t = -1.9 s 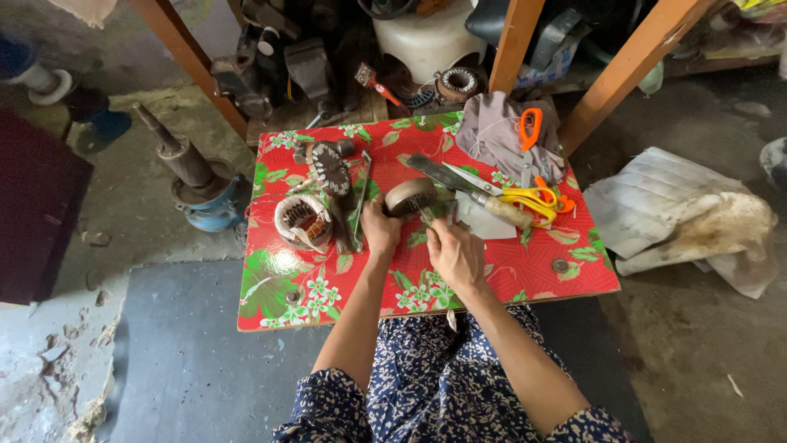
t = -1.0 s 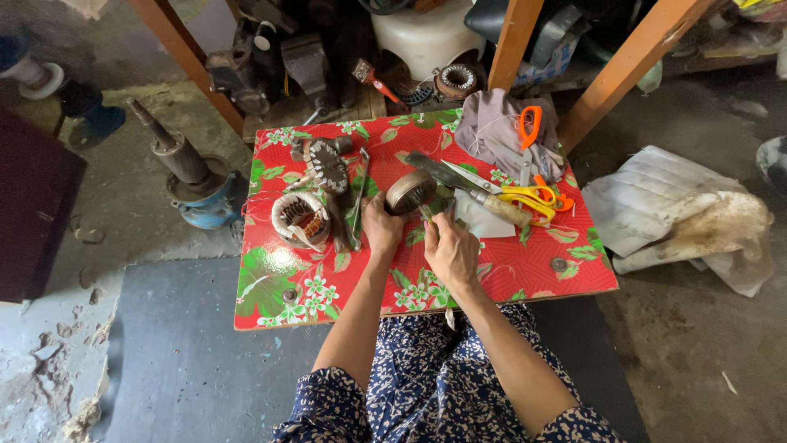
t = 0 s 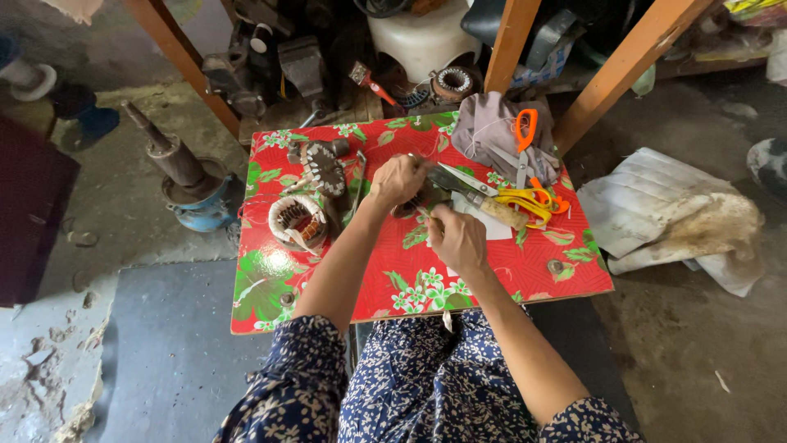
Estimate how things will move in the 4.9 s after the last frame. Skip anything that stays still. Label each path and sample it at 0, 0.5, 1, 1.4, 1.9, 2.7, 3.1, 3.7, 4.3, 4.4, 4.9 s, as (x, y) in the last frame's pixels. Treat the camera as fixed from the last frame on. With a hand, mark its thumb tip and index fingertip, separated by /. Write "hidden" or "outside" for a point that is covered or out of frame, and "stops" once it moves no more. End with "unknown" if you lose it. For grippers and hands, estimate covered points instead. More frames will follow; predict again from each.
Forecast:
left hand: (427, 166)/(425, 167) (422, 163)/(414, 171) (419, 160)/(417, 168) (416, 157)/(405, 165) (420, 160)/(416, 165) stops
right hand: (429, 219)/(435, 219) (425, 215)/(435, 217) (430, 223)/(433, 221) (424, 226)/(431, 223) (441, 214)/(442, 211) (437, 204)/(437, 202) (434, 206)/(437, 205) (437, 206)/(438, 206) (425, 222)/(431, 225) (425, 222)/(430, 224) (440, 211)/(441, 215)

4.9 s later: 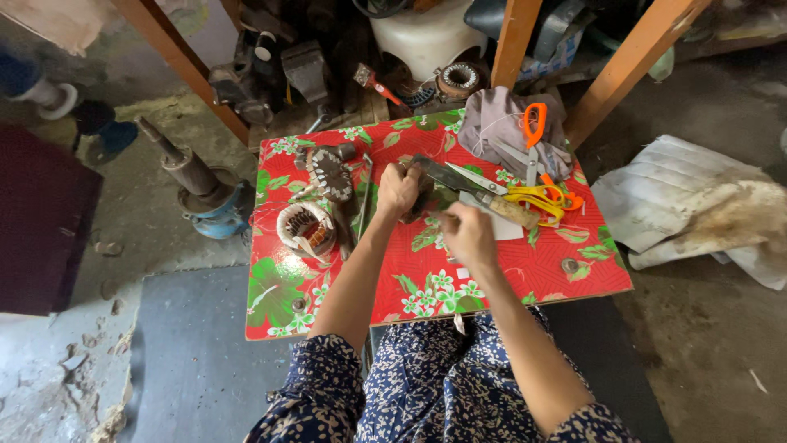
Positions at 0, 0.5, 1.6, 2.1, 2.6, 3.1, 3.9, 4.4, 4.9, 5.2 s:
right hand: (442, 215)/(443, 218) (434, 214)/(438, 214) (426, 205)/(431, 207) (431, 216)/(437, 215) (433, 221)/(440, 226) (436, 222)/(441, 225) (437, 214)/(440, 213) (435, 213)/(439, 213) (437, 209)/(438, 209) (434, 220)/(438, 224)

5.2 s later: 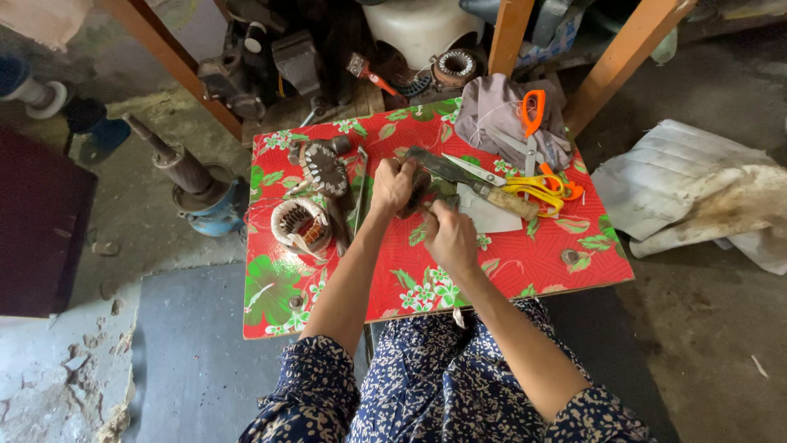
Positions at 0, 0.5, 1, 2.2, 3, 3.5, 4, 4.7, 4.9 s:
right hand: (429, 213)/(433, 217) (424, 219)/(430, 220) (435, 209)/(437, 208) (425, 210)/(431, 211) (419, 224)/(423, 222) (418, 230)/(424, 224) (436, 216)/(439, 216) (426, 217)/(432, 214) (428, 217)/(434, 213)

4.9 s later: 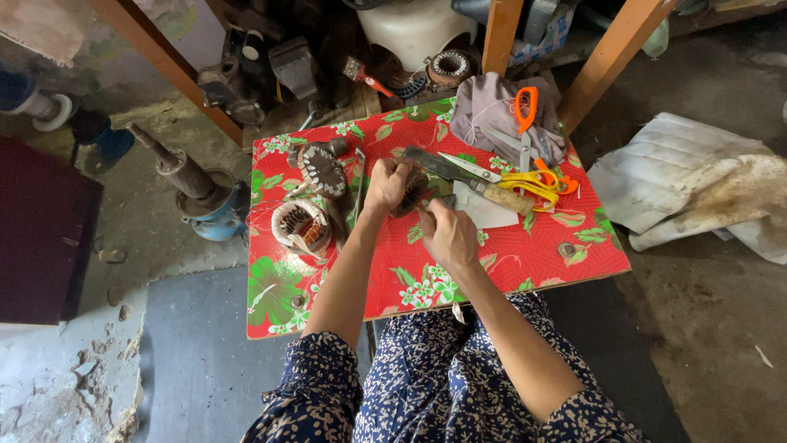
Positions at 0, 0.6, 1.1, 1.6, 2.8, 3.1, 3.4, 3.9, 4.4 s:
left hand: (409, 161)/(416, 168) (409, 162)/(415, 169) (405, 162)/(409, 166) (406, 161)/(407, 168) (404, 164)/(413, 168) (402, 165)/(404, 177) (403, 165)/(402, 179) (403, 166)/(405, 174) (405, 164)/(410, 171)
right hand: (423, 214)/(429, 210) (424, 199)/(428, 198) (417, 214)/(423, 207) (413, 239)/(419, 224) (422, 213)/(429, 212) (427, 213)/(428, 214) (424, 214)/(429, 212) (424, 201)/(429, 203) (426, 201)/(430, 201)

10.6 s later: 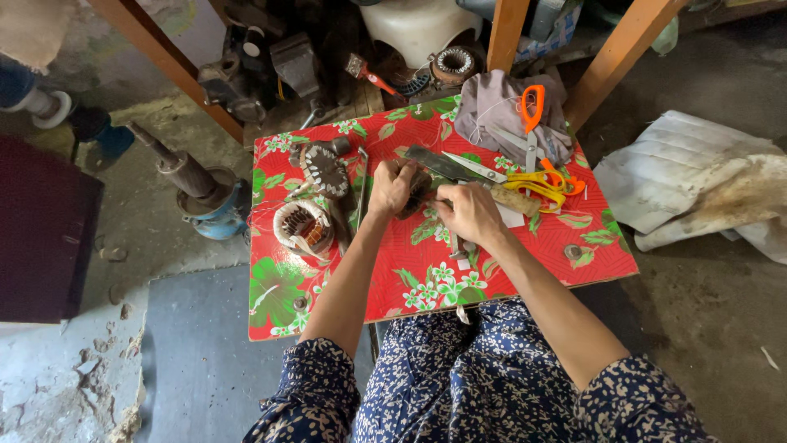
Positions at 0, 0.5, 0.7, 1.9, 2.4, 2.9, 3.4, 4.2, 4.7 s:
thin metal scraping tool: (437, 203) (441, 210) (438, 210) (439, 211) (435, 209) (442, 203) (465, 193) (472, 198) (461, 199)
right hand: (434, 203)/(441, 203) (439, 214)/(448, 210) (435, 212)/(447, 213) (440, 215)/(445, 212) (435, 215)/(443, 216) (441, 209)/(451, 208) (472, 202)/(474, 197) (476, 205)/(479, 200) (474, 212)/(475, 207)

